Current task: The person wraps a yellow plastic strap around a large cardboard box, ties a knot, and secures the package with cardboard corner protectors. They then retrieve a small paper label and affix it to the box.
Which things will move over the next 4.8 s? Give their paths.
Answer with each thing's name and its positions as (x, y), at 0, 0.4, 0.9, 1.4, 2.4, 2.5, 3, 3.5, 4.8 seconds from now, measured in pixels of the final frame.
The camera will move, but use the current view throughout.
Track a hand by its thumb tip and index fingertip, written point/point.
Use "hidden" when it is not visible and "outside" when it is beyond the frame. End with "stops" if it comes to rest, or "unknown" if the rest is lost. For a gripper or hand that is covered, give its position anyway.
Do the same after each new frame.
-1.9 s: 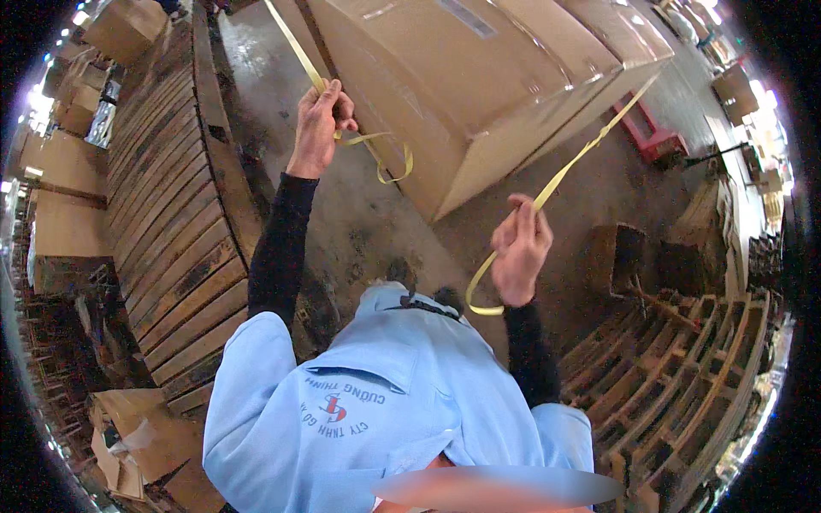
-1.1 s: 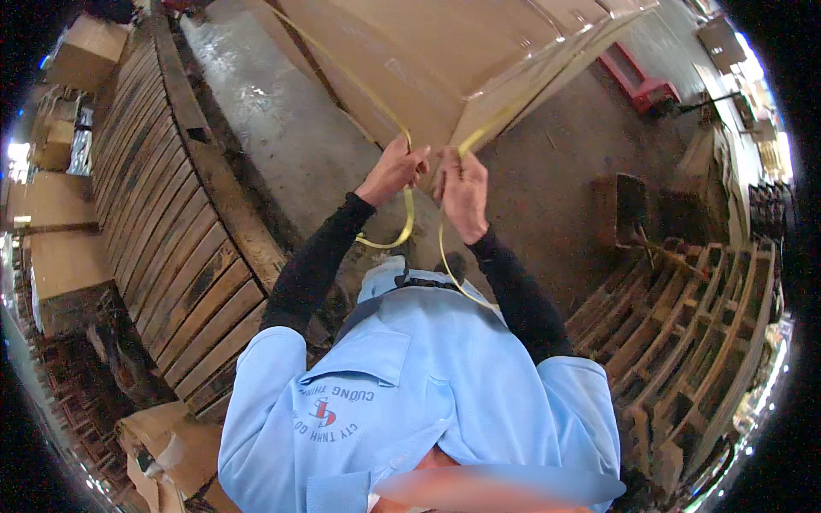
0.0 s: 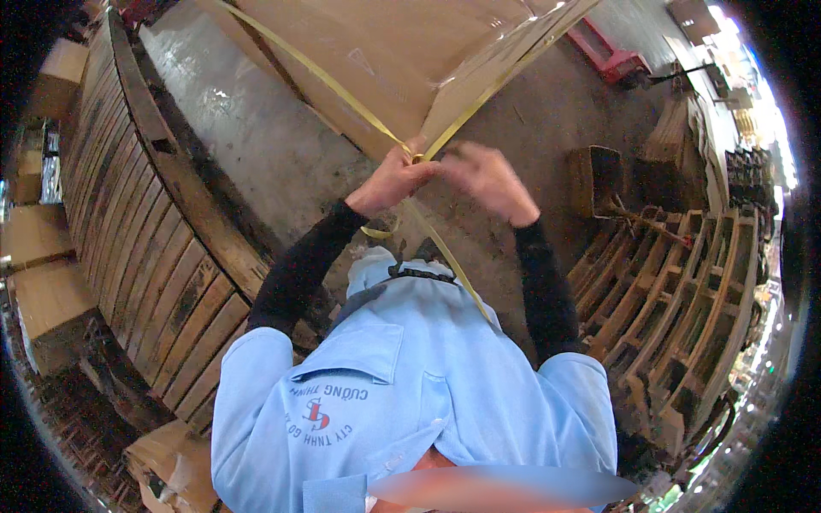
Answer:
yellow plastic strap: (418, 155) (428, 149) (444, 109) (454, 161) (447, 103) (452, 97) (445, 94) (437, 97) (443, 58)
left hand: (440, 165)/(442, 145) (466, 160)/(457, 162) (480, 157)/(486, 148) (490, 183)/(485, 186) (505, 199)/(502, 190) (503, 207)/(497, 202) (404, 178)/(419, 181) (417, 87)/(448, 84) (420, 43)/(457, 55)
right hand: (442, 164)/(452, 168) (408, 121)/(453, 120) (423, 114)/(453, 118) (433, 99)/(443, 122) (421, 99)/(446, 111) (427, 97)/(449, 111) (435, 93)/(452, 111) (428, 103)/(435, 113) (435, 64)/(437, 80)

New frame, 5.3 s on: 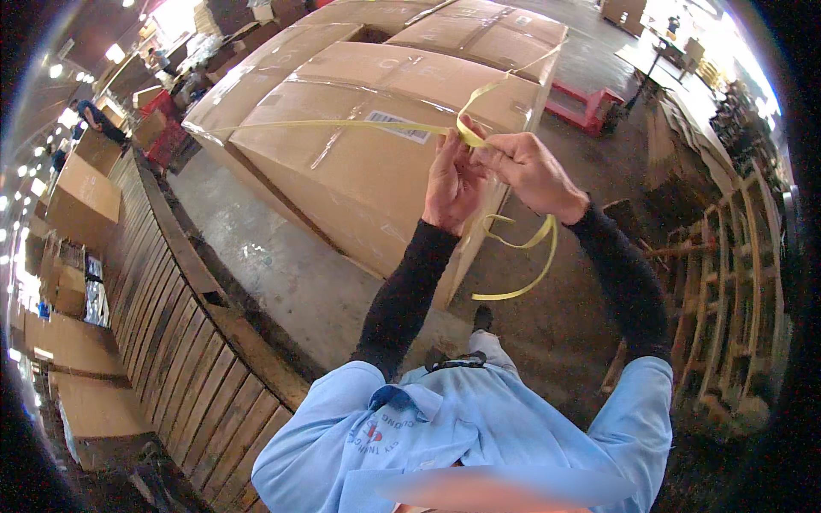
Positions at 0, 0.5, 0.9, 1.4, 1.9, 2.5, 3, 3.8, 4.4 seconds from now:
yellow plastic strap: (470, 136) (424, 93) (415, 97) (353, 106) (382, 101) (393, 104) (390, 104) (393, 79) (405, 83)
left hand: (445, 132)/(460, 128) (403, 92)/(396, 99) (414, 99)/(415, 102) (423, 106)/(422, 111) (406, 118)/(402, 113) (392, 111)/(389, 99) (388, 115)/(380, 112) (389, 88)/(379, 93) (401, 94)/(393, 95)
right hand: (479, 154)/(480, 166) (498, 97)/(496, 98) (462, 58)/(460, 59) (364, 96)/(358, 91) (398, 104)/(398, 105) (397, 108)/(391, 104) (402, 102)/(386, 90) (396, 96)/(393, 84) (419, 86)/(405, 87)

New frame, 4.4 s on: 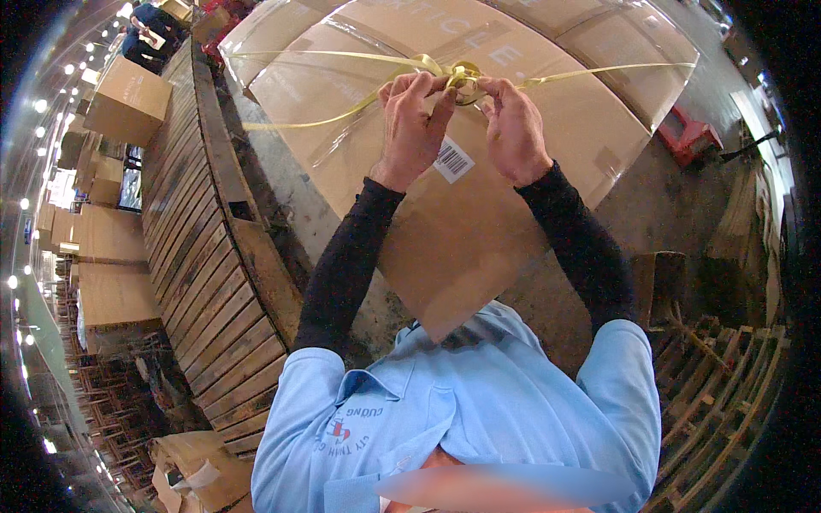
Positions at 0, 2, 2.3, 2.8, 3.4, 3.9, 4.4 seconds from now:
yellow plastic strap: (460, 78) (482, 170) (496, 157) (482, 173) (478, 209) (471, 216) (478, 181)
left hand: (452, 92)/(441, 89) (467, 198)/(472, 181) (476, 186)/(475, 165) (474, 192)/(468, 163) (474, 215)/(468, 190) (488, 227)/(466, 194) (489, 193)/(485, 163)
right hand: (477, 91)/(460, 83) (487, 198)/(495, 207) (501, 168)/(497, 166) (512, 180)/(512, 155) (502, 211)/(512, 212) (522, 230)/(528, 221) (546, 190)/(543, 182)

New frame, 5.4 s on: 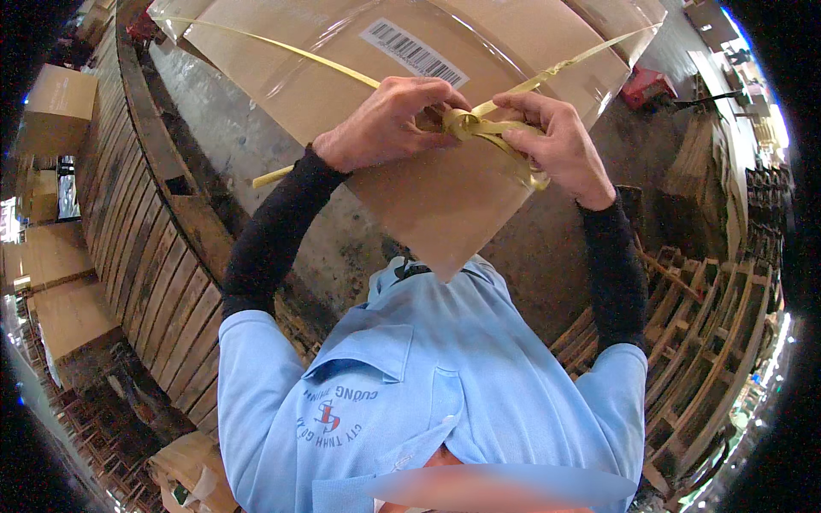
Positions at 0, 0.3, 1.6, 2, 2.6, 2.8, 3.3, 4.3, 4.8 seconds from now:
yellow plastic strap: (463, 123) (466, 127) (454, 118) (457, 133) (454, 131) (445, 123) (448, 159) (447, 190) (435, 171)
left hand: (448, 134)/(467, 109) (444, 134)/(468, 115) (440, 123)/(447, 96) (433, 138)/(437, 123) (432, 140)/(467, 116) (430, 137)/(454, 108) (436, 182)/(446, 151) (440, 204)/(444, 192) (420, 176)/(422, 165)
right hand: (507, 129)/(496, 126) (506, 136)/(497, 122) (501, 134)/(485, 115) (488, 150)/(486, 141) (488, 155)/(495, 147) (490, 150)/(498, 144) (471, 206)/(477, 202) (458, 244)/(463, 231) (493, 230)/(498, 215)

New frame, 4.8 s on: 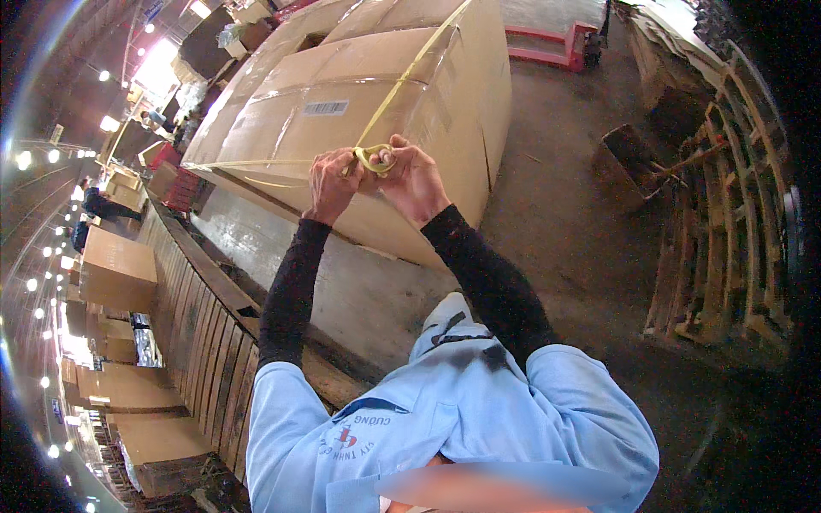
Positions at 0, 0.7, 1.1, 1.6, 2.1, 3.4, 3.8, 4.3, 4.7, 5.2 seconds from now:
yellow plastic strap: (364, 155) (358, 161) (362, 169) (365, 175) (369, 176) (405, 208) stops
left hand: (359, 164)/(356, 157) (359, 169)/(351, 162) (364, 190)/(354, 169) (353, 185)/(341, 174) (359, 180)/(347, 181) (401, 220)/(395, 212) (295, 217)/(286, 212) (233, 198)/(231, 197) (227, 168)/(224, 170) (245, 169)/(237, 172)
right hand: (394, 150)/(391, 140) (384, 181)/(387, 184) (392, 187)/(399, 191) (395, 197)/(400, 200) (398, 202)/(402, 204) (443, 220)/(441, 228) (480, 222)/(464, 217) (543, 135)/(552, 126) (419, 62)/(439, 48) (334, 51)/(345, 39)

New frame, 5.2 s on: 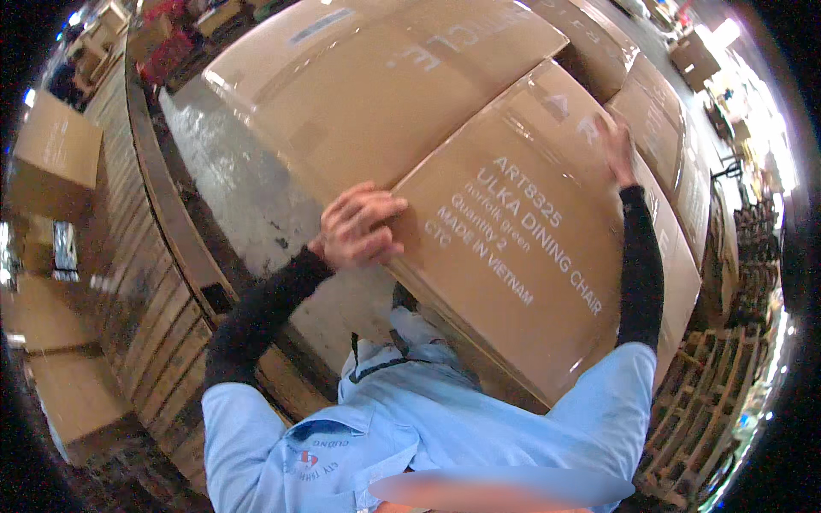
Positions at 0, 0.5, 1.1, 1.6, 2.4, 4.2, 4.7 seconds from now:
left hand: (402, 246)/(376, 238) (406, 260)/(380, 243) (405, 256)/(373, 247) (408, 245)/(383, 244) (194, 208)/(196, 210) (164, 108)/(163, 110) (162, 99)/(160, 105)
right hand: (595, 118)/(607, 110) (540, 60)/(551, 66) (547, 66)/(545, 65) (550, 64)/(563, 68) (520, 50)/(534, 52) (239, 103)/(246, 108) (234, 31)/(240, 34)

